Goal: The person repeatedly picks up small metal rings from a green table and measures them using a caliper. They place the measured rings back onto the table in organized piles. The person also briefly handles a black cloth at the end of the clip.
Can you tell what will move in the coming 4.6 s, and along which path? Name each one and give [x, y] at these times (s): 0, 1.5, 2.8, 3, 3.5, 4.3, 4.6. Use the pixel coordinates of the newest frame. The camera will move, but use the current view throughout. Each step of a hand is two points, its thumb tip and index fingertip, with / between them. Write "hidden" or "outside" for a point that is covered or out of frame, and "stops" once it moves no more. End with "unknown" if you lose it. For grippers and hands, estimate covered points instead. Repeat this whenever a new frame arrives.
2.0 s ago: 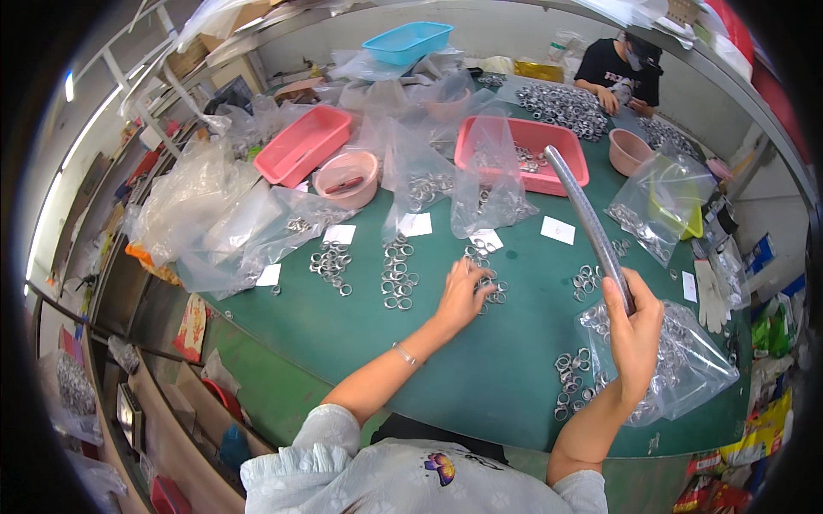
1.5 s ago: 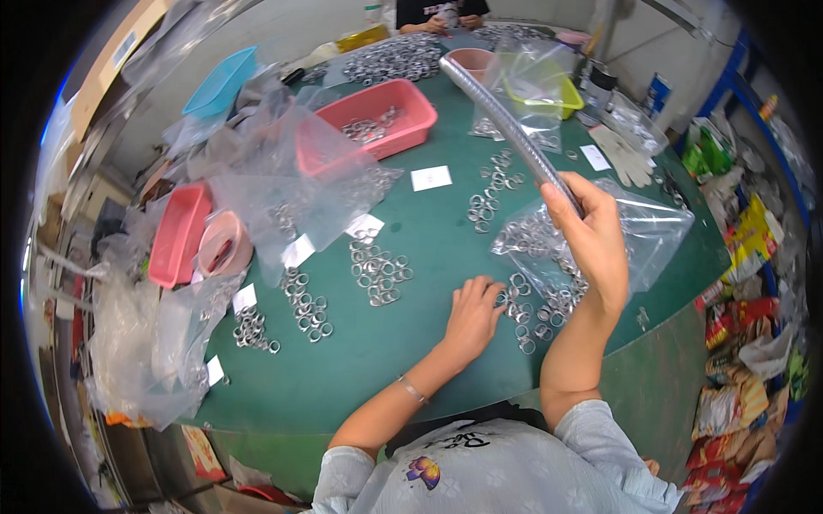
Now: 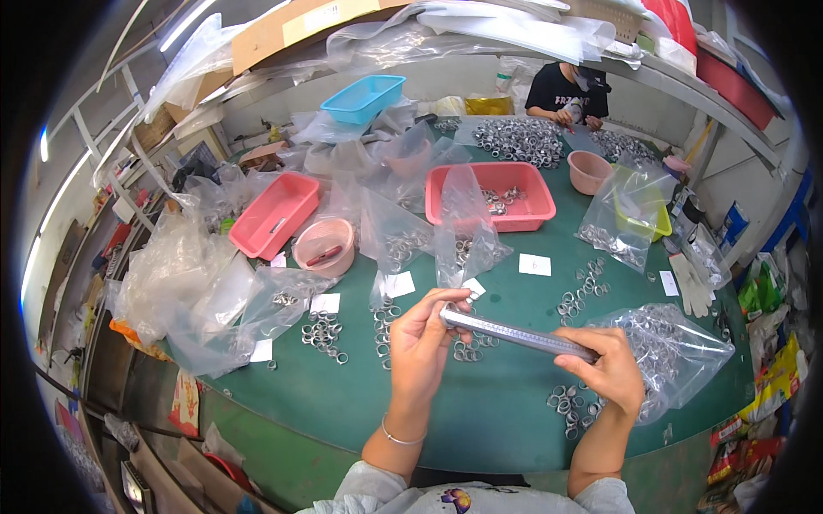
metal ring sizing stick: [521, 337] [497, 353] [495, 341] [494, 344] [489, 351] [483, 349] [485, 344]
silver ring: [449, 315] [538, 364] [510, 343] [531, 358] [532, 368] [526, 362] [525, 361]
left hand: [442, 306]/[463, 289] [541, 385]/[543, 347] [512, 362]/[515, 327] [531, 375]/[539, 343] [534, 387]/[541, 352] [530, 384]/[533, 350] [523, 383]/[532, 349]
right hand: [554, 363]/[558, 339] [542, 390]/[557, 359] [540, 376]/[559, 354] [535, 384]/[554, 360] [534, 391]/[553, 364] [531, 384]/[551, 360] [527, 386]/[546, 362]

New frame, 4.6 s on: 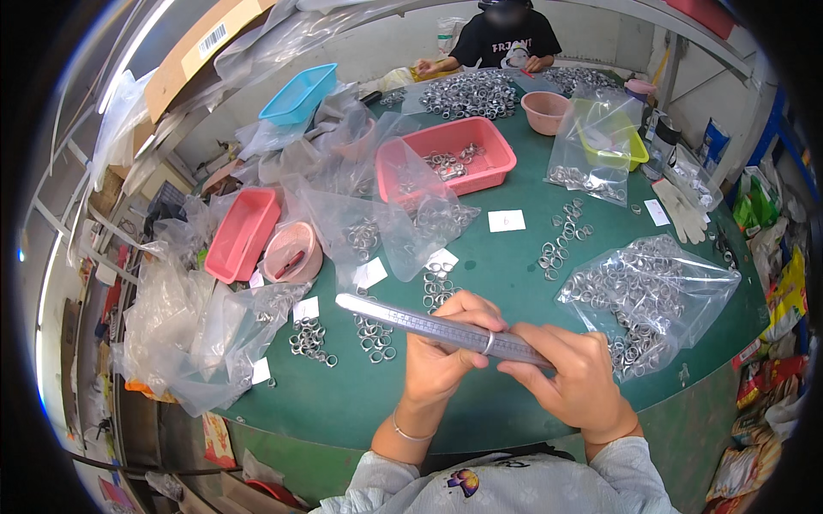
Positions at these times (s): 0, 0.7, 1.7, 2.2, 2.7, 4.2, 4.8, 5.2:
metal ring sizing stick: [444, 330] [445, 337] [451, 318] [445, 321] [444, 322] [440, 331] [421, 331] [409, 443]
silver ring: [489, 343] [435, 333] [474, 330] [469, 328] [466, 326] [459, 337] [431, 334] [263, 339]
left hand: [487, 370]/[496, 326] [437, 360]/[444, 316] [465, 349]/[484, 315] [463, 353]/[478, 304] [463, 347]/[472, 305] [457, 358]/[468, 320] [416, 349]/[418, 309] [249, 355]/[248, 321]
right hand: [500, 368]/[518, 337] [503, 371]/[524, 340] [504, 382]/[510, 329] [508, 373]/[520, 338] [511, 366]/[518, 329] [505, 376]/[514, 339] [488, 385]/[501, 341] [502, 465]/[500, 423]

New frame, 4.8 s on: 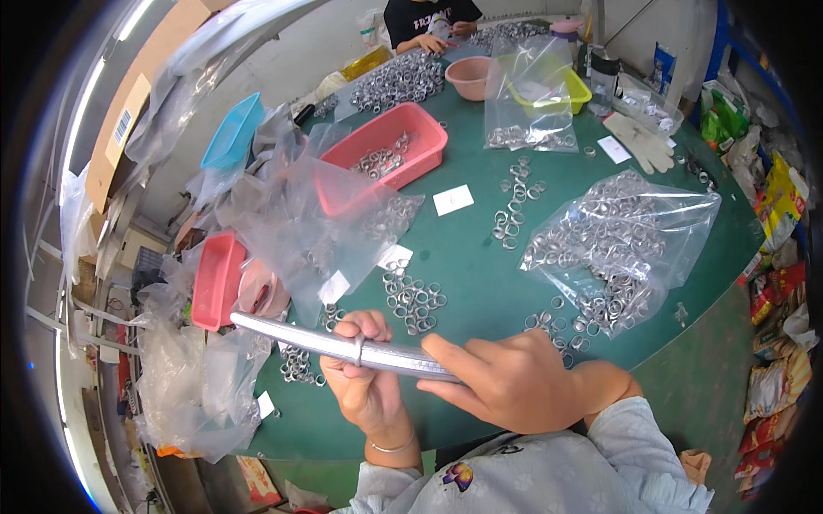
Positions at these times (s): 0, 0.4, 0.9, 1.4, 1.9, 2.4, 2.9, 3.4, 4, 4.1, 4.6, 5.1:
metal ring sizing stick: [347, 350] [363, 457] [376, 457] [395, 467] [402, 484] [386, 477] [379, 468] [403, 339] [414, 332] [400, 327] [404, 352] [395, 356]
silver ring: [359, 351] [229, 384] [309, 320] [403, 348] [371, 349] hidden hidden hidden hidden hidden hidden hidden
silver ring: hidden hidden hidden hidden hidden hidden [552, 299] [294, 318] [338, 344] [368, 343] [372, 367] [370, 374]
left hand: [342, 370]/[345, 327] [220, 402]/[213, 372] [283, 327]/[297, 305] [411, 352]/[400, 339] [393, 359]/[385, 346] [379, 350]/[372, 336] [556, 304]/[556, 288] [284, 338]/[289, 313] [316, 368]/[324, 326] [358, 367]/[361, 323] [384, 394]/[368, 342] [389, 399]/[365, 350]
right hand: [433, 388]/[431, 343] [466, 465]/[449, 426] [469, 460]/[453, 419] [485, 463]/[466, 429] [482, 482]/[461, 449] [453, 471]/[460, 441] [444, 467]/[461, 432] [487, 371]/[488, 338] [493, 375]/[495, 337] [481, 371]/[481, 330] [487, 385]/[484, 335] [475, 365]/[463, 322]

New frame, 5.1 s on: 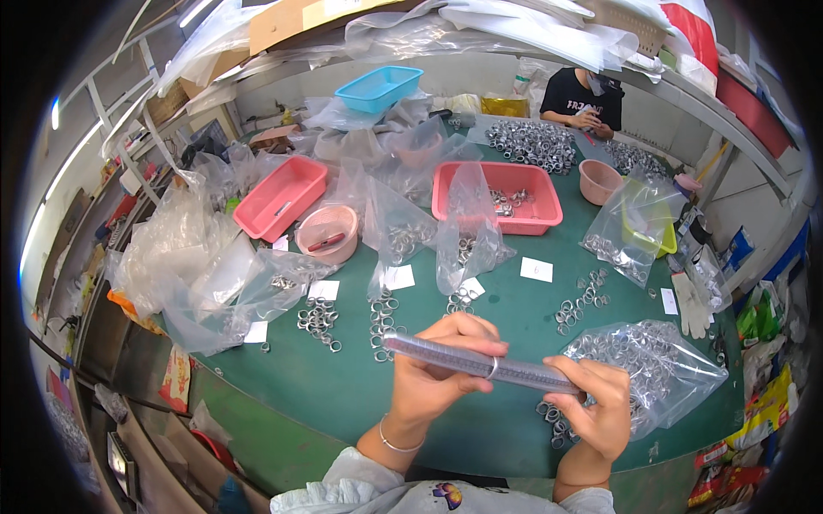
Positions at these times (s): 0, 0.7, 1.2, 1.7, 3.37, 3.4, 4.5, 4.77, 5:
metal ring sizing stick: [482, 365] [486, 365] [465, 448] [482, 402] [584, 320] [581, 320] [530, 355] [501, 357] [497, 350]
silver ring: [494, 368] [496, 369] [478, 450] [340, 331] hidden hidden hidden hidden hidden
silver ring: hidden hidden hidden hidden hidden hidden [517, 348] [530, 363] [523, 357]
left hand: [497, 394]/[501, 347] [498, 396]/[503, 348] [491, 481]/[504, 428] [330, 337]/[348, 315] [526, 316]/[530, 309] [517, 304]/[521, 295] [519, 364]/[525, 321] [531, 388]/[541, 347] [525, 381]/[534, 339]
right hand: [544, 400]/[554, 365] [542, 397]/[552, 359] [542, 460]/[542, 418] [547, 441]/[570, 402] [610, 378]/[628, 350] [609, 377]/[627, 349] [583, 392]/[592, 363] [556, 399]/[571, 364] [548, 398]/[568, 361]

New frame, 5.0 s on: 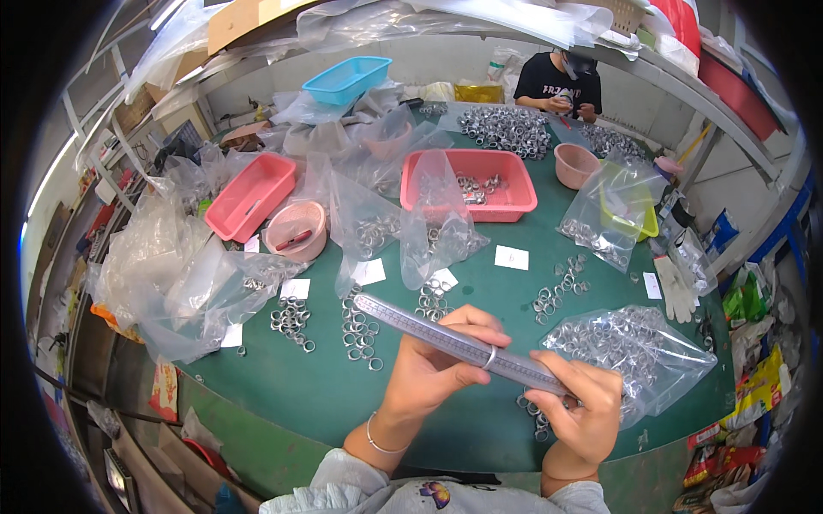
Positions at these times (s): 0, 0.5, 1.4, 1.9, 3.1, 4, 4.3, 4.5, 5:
metal ring sizing stick: [465, 348] [471, 345] [455, 339] [459, 335] [439, 348] [512, 298] [515, 312] [508, 313] [659, 280]
silver ring: [490, 357] [490, 359] [466, 364] [465, 359] [295, 282] [393, 364] [316, 339] hidden hidden
left hand: [493, 383]/[502, 337] [492, 383]/[495, 342] [460, 392]/[477, 343] [450, 380]/[475, 342] [276, 292]/[292, 267] [406, 369]/[395, 351] [321, 343]/[317, 332] [321, 337]/[317, 326] [544, 405]/[560, 369]
right hand: [523, 397]/[542, 357] [520, 395]/[536, 353] [507, 413]/[521, 368] [503, 428]/[525, 375] [474, 407]/[478, 392] [536, 403]/[514, 370] [542, 418]/[518, 381] [536, 418]/[513, 381] [643, 371]/[621, 338]

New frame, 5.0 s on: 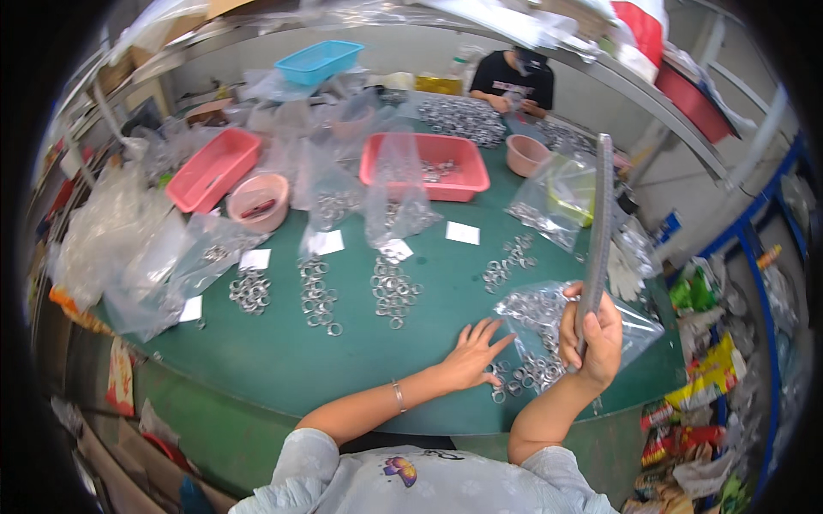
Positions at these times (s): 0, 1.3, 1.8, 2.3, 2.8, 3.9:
metal ring sizing stick: [601, 238] [580, 346] [575, 346] [571, 347] [544, 337] [436, 295]
silver ring: hidden hidden hidden hidden [495, 277] [458, 311]
left hand: [498, 370]/[512, 335] [484, 367]/[507, 360] [506, 397]/[521, 381] [509, 336]/[514, 332] [486, 286]/[491, 280] [444, 326]/[458, 294]
right hand: [593, 313]/[569, 290] [556, 365]/[556, 372] [552, 365]/[553, 369] [550, 365]/[550, 368] [548, 363]/[538, 358] [486, 346]/[461, 332]

